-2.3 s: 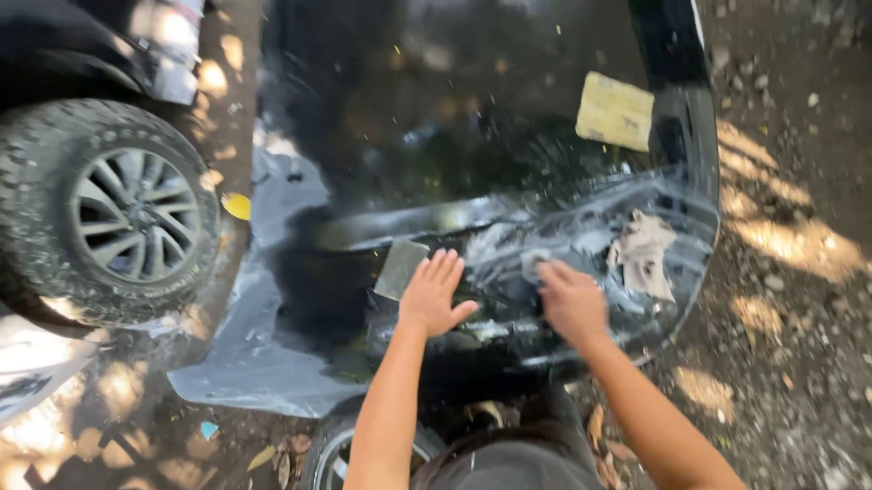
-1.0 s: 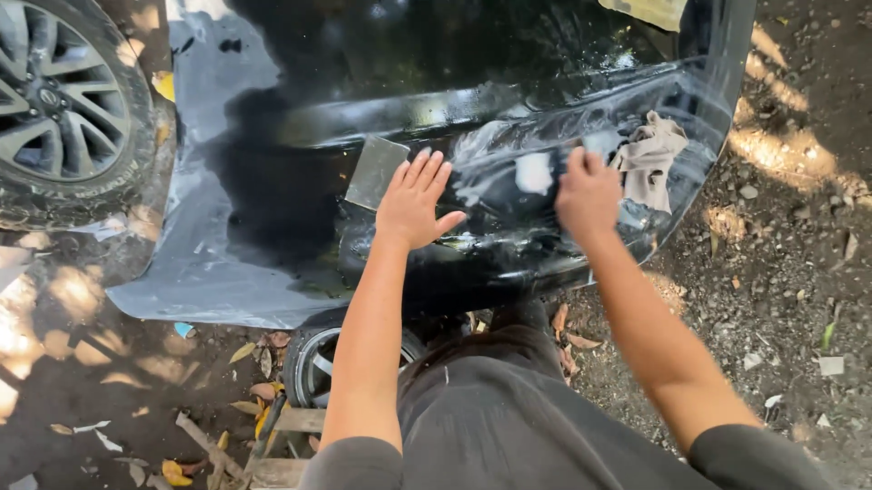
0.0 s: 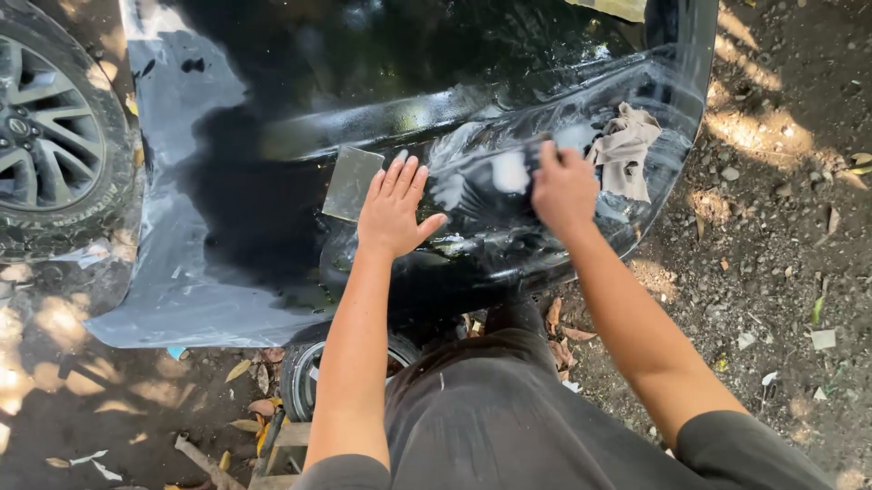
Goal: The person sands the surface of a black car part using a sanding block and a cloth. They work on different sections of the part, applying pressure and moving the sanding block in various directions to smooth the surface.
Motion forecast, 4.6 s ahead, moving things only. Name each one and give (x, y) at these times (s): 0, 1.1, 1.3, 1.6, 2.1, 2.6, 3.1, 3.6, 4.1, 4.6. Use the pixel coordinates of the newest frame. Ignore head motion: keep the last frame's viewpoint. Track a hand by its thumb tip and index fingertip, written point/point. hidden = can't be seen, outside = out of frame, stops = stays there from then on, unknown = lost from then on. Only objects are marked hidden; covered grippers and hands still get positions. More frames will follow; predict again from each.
dark sanding block: (546, 151) (550, 146) (477, 171) (524, 165) (466, 183) (544, 157) (490, 193) (524, 166) (538, 158) (476, 173)
right hand: (531, 176)/(533, 148) (545, 167)/(550, 138) (492, 192)/(491, 164) (512, 186)/(517, 158) (484, 209)/(477, 183) (526, 186)/(531, 157) (482, 218)/(485, 187) (527, 190)/(523, 167) (536, 179)/(536, 151) (472, 202)/(473, 174)

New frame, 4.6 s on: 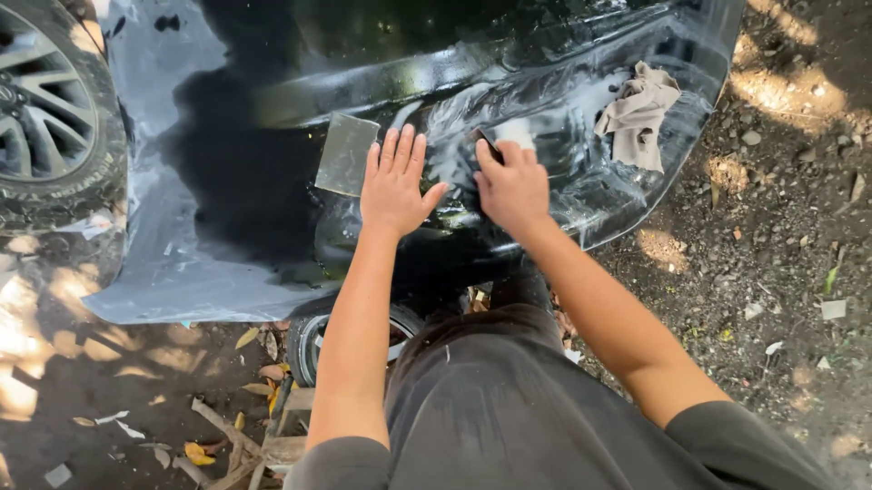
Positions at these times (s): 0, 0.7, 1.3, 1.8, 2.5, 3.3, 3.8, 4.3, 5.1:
dark sanding block: (482, 146) (608, 119) (590, 195) (592, 191) (589, 195) (584, 199) (586, 198) (585, 197) (485, 147)
left hand: (444, 185)/(419, 134) (443, 187)/(417, 136) (498, 212)/(514, 150) (562, 188)/(578, 120) (478, 217)/(492, 153) (499, 209)/(504, 143) (500, 207)/(499, 142) (514, 204)/(506, 142) (462, 222)/(411, 161)
right hand: (478, 177)/(479, 146) (606, 140)/(617, 108) (590, 217)/(601, 188) (589, 214)/(601, 184) (585, 215)/(600, 186) (577, 219)/(593, 191) (578, 220)/(595, 191) (578, 218)/(594, 190) (486, 166)/(476, 144)

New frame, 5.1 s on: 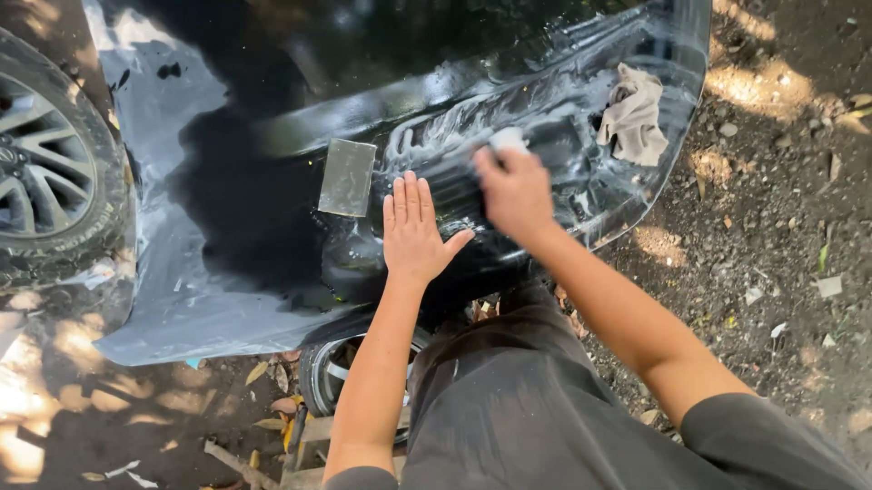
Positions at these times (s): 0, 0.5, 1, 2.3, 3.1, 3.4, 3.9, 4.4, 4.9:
dark sanding block: (488, 159) (540, 128) (495, 152) (521, 143) (458, 180) (512, 141) (460, 179) (522, 133) (479, 196)
right hand: (490, 177)/(479, 158) (532, 146)/(532, 120) (495, 171)/(488, 142) (504, 163)/(503, 145) (463, 175)/(471, 153) (500, 154)/(508, 132) (460, 195)/(463, 165) (498, 166)/(502, 141) (474, 200)/(483, 170)

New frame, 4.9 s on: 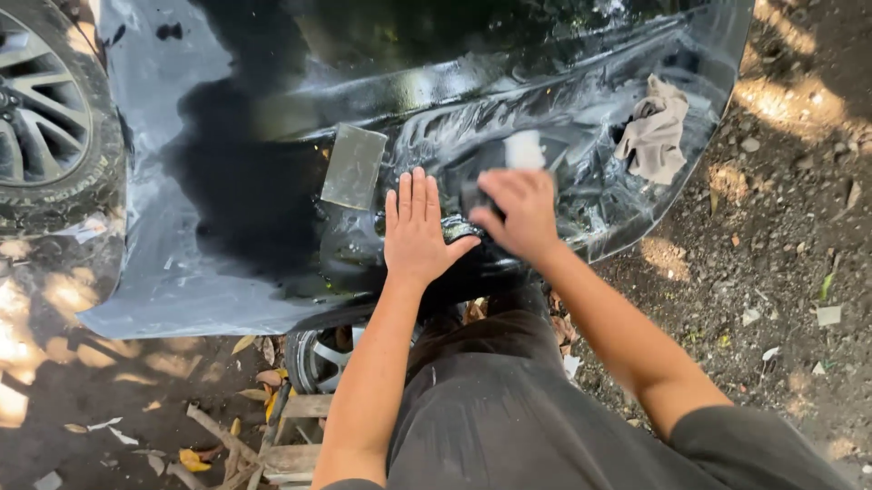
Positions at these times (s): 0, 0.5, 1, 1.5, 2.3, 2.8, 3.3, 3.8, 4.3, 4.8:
dark sanding block: (484, 200) (510, 158) (486, 193) (501, 174) (509, 155) (483, 206) (513, 148) (478, 169) (533, 132) (520, 133)
right hand: (478, 203)/(491, 174) (496, 182)/(505, 149) (479, 211)/(489, 180) (485, 202)/(492, 166) (501, 165)/(516, 135) (480, 213)/(491, 178) (496, 167)/(511, 135) (465, 179)/(484, 152) (508, 144)/(531, 126) (502, 137)/(530, 126)

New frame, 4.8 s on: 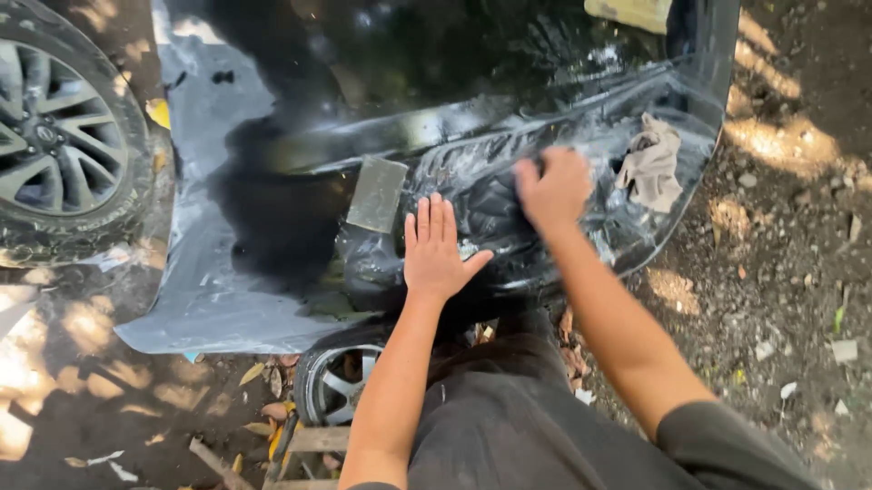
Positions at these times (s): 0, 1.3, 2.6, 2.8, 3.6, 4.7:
dark sanding block: (534, 165) (545, 168) (495, 216) (533, 173) (508, 191) (581, 145)
right hand: (517, 168)/(543, 159) (529, 174)/(551, 160) (487, 225)/(502, 193) (512, 186)/(535, 171) (499, 201)/(519, 183) (572, 151)/(594, 140)

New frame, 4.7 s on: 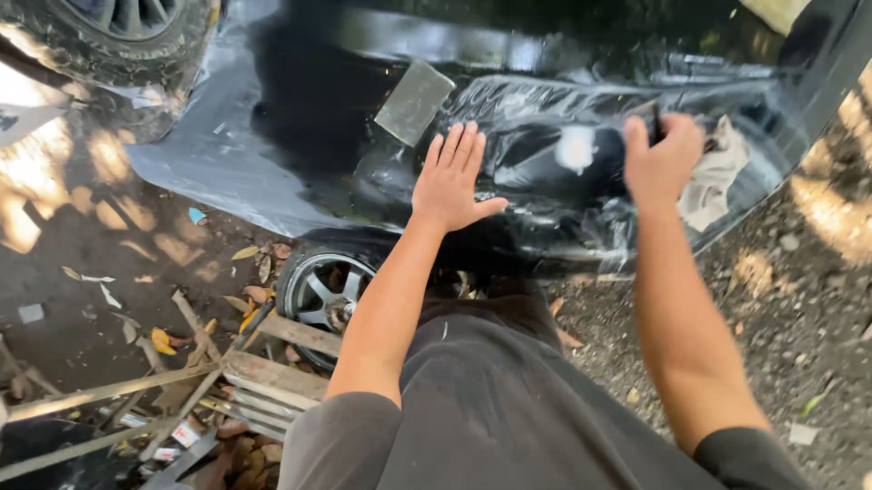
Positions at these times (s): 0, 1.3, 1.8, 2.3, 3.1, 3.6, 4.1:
dark sanding block: (646, 122) (572, 183) (576, 182) (571, 181) (573, 181) (589, 176) (587, 173)
left hand: (503, 205)/(477, 133) (295, 41)/(227, 22) (299, 63)/(242, 36) (271, 36)/(217, 18) (256, 33)/(234, 26) (222, 149)/(168, 138) (174, 164)/(120, 161)
right hand: (634, 126)/(662, 121) (554, 188)/(582, 173) (557, 189)/(587, 175) (552, 186)/(583, 173) (557, 187)/(582, 173) (573, 189)/(599, 173) (571, 185)/(597, 169)

